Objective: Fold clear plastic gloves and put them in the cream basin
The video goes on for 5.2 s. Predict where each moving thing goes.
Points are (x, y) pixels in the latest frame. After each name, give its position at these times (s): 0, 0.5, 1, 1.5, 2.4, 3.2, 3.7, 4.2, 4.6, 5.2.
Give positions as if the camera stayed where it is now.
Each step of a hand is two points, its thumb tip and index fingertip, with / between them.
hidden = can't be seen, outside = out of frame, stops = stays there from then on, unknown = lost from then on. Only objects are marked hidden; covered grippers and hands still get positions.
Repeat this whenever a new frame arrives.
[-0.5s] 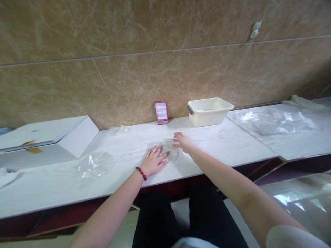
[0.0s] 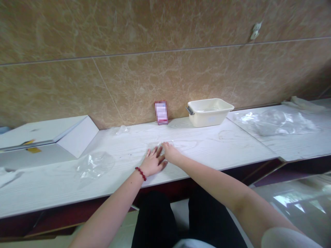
clear plastic glove: (162, 149) (165, 146) (160, 150) (161, 151) (163, 153) (165, 150) (166, 138) (162, 139) stops
left hand: (166, 163)/(168, 155) (166, 149)/(167, 144) (160, 153)/(157, 145) (157, 159)/(155, 146) (157, 160)/(154, 147) (163, 162)/(165, 151) (157, 135)/(166, 136) (154, 135)/(161, 134) (155, 138)/(160, 135) (156, 139)/(159, 133)
right hand: (165, 153)/(162, 144) (164, 154)/(162, 145) (162, 153)/(163, 145) (167, 159)/(167, 145) (175, 161)/(177, 163) (174, 155)/(174, 155) (181, 121)/(171, 127) (171, 130)/(164, 138) (169, 138)/(165, 137) (170, 136)/(166, 134)

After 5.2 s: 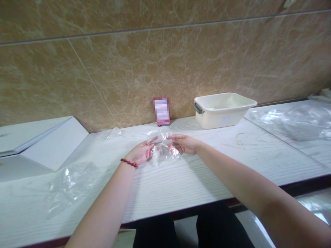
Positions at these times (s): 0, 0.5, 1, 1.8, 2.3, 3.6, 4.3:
clear plastic glove: (163, 148) (166, 148) (165, 145) (161, 137) (162, 138) (166, 143) (164, 143)
left hand: (155, 146)/(159, 137) (154, 147)/(155, 141) (154, 139)/(160, 139) (152, 137)/(151, 129) (152, 137)/(151, 129) (157, 141)/(155, 132) (157, 140)/(158, 134)
right hand: (173, 141)/(168, 139) (173, 141)/(176, 142) (175, 141)/(178, 142) (170, 140)/(169, 133) (169, 144)/(169, 131) (172, 141)/(173, 140) (174, 139)/(172, 140)

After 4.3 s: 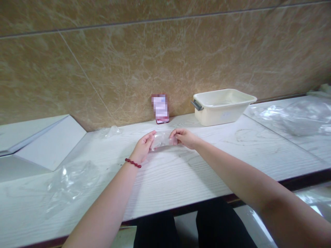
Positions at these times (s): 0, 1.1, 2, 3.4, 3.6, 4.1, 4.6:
left hand: (156, 137)/(157, 132) (160, 149)/(159, 134) (167, 148)/(166, 139) (164, 148)/(165, 139) (163, 148)/(164, 139) unknown
right hand: (173, 137)/(171, 137) (172, 140)/(171, 134) (174, 147)/(171, 139) (166, 146)/(165, 138) (167, 147)/(166, 138) (167, 146)/(166, 137) (175, 134)/(175, 131)

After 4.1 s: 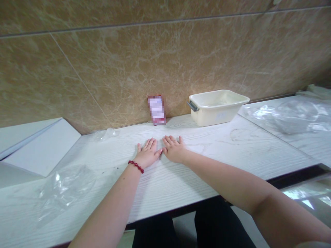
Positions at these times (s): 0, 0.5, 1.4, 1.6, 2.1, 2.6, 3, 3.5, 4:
clear plastic glove: (161, 145) (163, 143) (164, 144) (165, 145) (162, 139) (164, 146) (162, 140) (165, 137) (166, 137)
right hand: (164, 148)/(163, 139) (171, 136)/(172, 132) (170, 138)/(170, 138) (170, 138)/(168, 136) (170, 133)/(166, 132) (165, 137)/(167, 139) (165, 140)/(166, 139) (168, 134)/(167, 135) (169, 134)/(167, 136)

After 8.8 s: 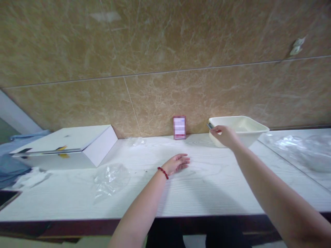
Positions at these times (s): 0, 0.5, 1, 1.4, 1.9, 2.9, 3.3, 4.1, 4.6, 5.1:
clear plastic glove: (110, 181) (110, 181) (110, 181) (114, 176) (127, 185) (164, 183) (167, 182) (176, 190) (179, 191) (185, 159)
left hand: (186, 159)/(188, 155) (185, 170)/(188, 163) (120, 189)/(116, 177) (112, 187)/(114, 185) (126, 173)/(124, 175) (151, 165)/(149, 165) (154, 157)/(154, 156) (167, 169)/(166, 164) (165, 169)/(163, 164) (174, 138)/(173, 138)
right hand: (212, 132)/(212, 133) (194, 160)/(193, 159) (193, 161)/(192, 160) (193, 161)/(192, 161) (191, 163)/(190, 162) (176, 159)/(178, 158) (183, 162)/(185, 162) (190, 171)/(194, 171) (197, 157)/(199, 155) (194, 135)/(195, 135)

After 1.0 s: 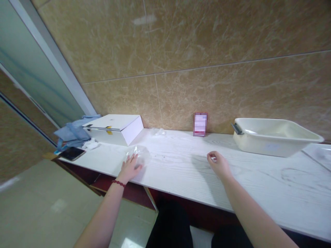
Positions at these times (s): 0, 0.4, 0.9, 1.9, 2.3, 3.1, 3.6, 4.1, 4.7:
clear plastic glove: (137, 157) (139, 155) (149, 161) (178, 164) (181, 163) (188, 170) (190, 173) (200, 151) (198, 148)
left hand: (143, 165)/(141, 155) (137, 162)/(139, 161) (149, 151)/(147, 153) (170, 146)/(168, 147) (173, 141)/(173, 140) (183, 149)/(182, 147) (181, 152)/(180, 149) (193, 131)/(191, 131) (188, 137)/(189, 135)
right hand: (208, 157)/(208, 156) (209, 157)/(208, 157) (206, 158)/(206, 158) (191, 147)/(193, 147) (198, 151)/(199, 151) (204, 159)/(207, 160) (212, 150)/(215, 148) (213, 131)/(215, 131) (218, 138)/(216, 136)

